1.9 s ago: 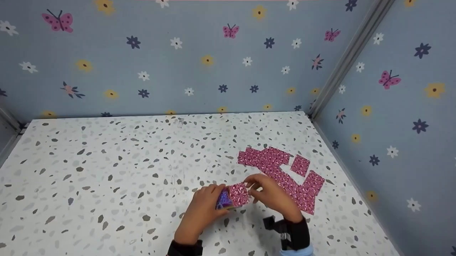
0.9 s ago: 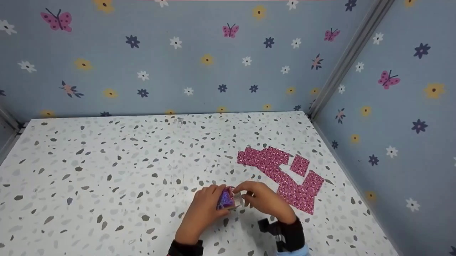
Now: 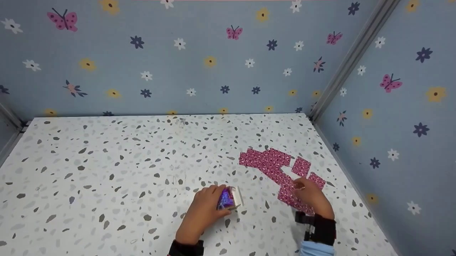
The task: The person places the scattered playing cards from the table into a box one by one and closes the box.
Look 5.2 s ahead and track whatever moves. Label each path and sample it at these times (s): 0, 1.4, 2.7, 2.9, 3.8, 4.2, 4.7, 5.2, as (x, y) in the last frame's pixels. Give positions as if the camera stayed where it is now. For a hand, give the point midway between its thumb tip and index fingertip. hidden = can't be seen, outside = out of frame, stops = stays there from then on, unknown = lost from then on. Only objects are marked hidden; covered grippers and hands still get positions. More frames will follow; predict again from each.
pink patterned playing card: hidden (304, 207) (283, 192) (276, 190) (254, 189) (248, 194) (245, 194) (240, 197)
right hand: (288, 184) (305, 198) (283, 179) (277, 178) (256, 177) (249, 181) (246, 181) (241, 186)

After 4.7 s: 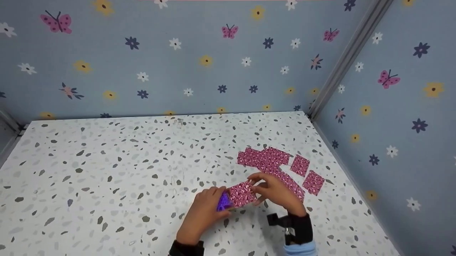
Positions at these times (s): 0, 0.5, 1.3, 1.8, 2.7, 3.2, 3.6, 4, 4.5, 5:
pink patterned playing card: (242, 194) (238, 196) (232, 197) hidden hidden hidden hidden hidden hidden hidden
pink patterned playing card: (291, 195) (291, 195) (291, 195) (291, 195) (291, 195) (288, 194) (288, 195) (286, 197) (284, 198) (279, 196)
right hand: (244, 181) (239, 186) (229, 190) (257, 177) (289, 187) (287, 192) (288, 193) (289, 195) (284, 191) (276, 185)

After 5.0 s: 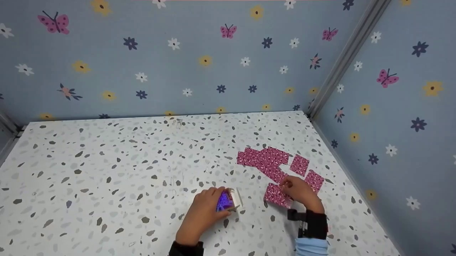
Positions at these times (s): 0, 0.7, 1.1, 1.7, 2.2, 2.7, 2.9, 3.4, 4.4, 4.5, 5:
pink patterned playing card: (279, 196) (268, 192) (260, 191) (251, 197) (246, 199) (243, 197) (241, 196) (238, 197) (231, 198) hidden hidden
right hand: (276, 185) (264, 182) (257, 182) (248, 186) (244, 187) (244, 183) (244, 184) (242, 185) (227, 194) (229, 191) (259, 177)

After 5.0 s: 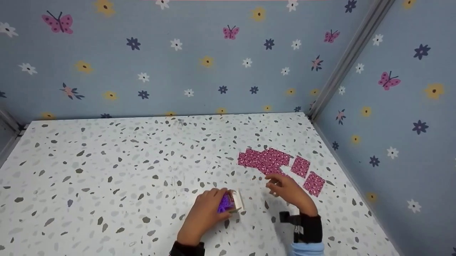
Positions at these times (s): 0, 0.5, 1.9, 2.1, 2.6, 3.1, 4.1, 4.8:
pink patterned playing card: (294, 189) (294, 189) (289, 187) (287, 185) (268, 182) (258, 184) (246, 196) (243, 195)
right hand: (260, 178) (285, 179) (291, 188) (290, 186) (270, 183) (257, 178) (244, 186) (245, 185)

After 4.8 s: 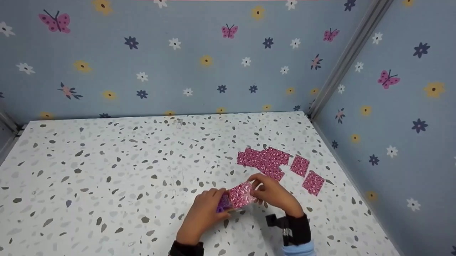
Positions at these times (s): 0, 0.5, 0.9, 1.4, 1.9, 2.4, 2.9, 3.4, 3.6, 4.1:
pink patterned playing card: (242, 195) (236, 197) (233, 198) (230, 199) hidden hidden hidden hidden hidden hidden
pink patterned playing card: (313, 183) (313, 183) (313, 183) (313, 183) (313, 183) (313, 183) (313, 183) (312, 182) (311, 185) (302, 193)
right hand: (244, 184) (238, 185) (233, 189) (232, 189) (257, 177) (298, 177) (312, 175) (309, 176) (308, 178) (301, 185)

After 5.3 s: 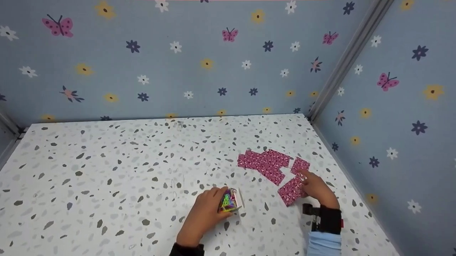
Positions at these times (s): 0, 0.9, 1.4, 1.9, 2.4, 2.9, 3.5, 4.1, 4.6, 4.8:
pink patterned playing card: (292, 190) (263, 188) (251, 188) (250, 188) (246, 192) (240, 194) (236, 194) (233, 195) (231, 196) hidden
right hand: (294, 176) (265, 175) (252, 176) (252, 177) (245, 180) (240, 180) (235, 183) (231, 183) (230, 183) (235, 180)

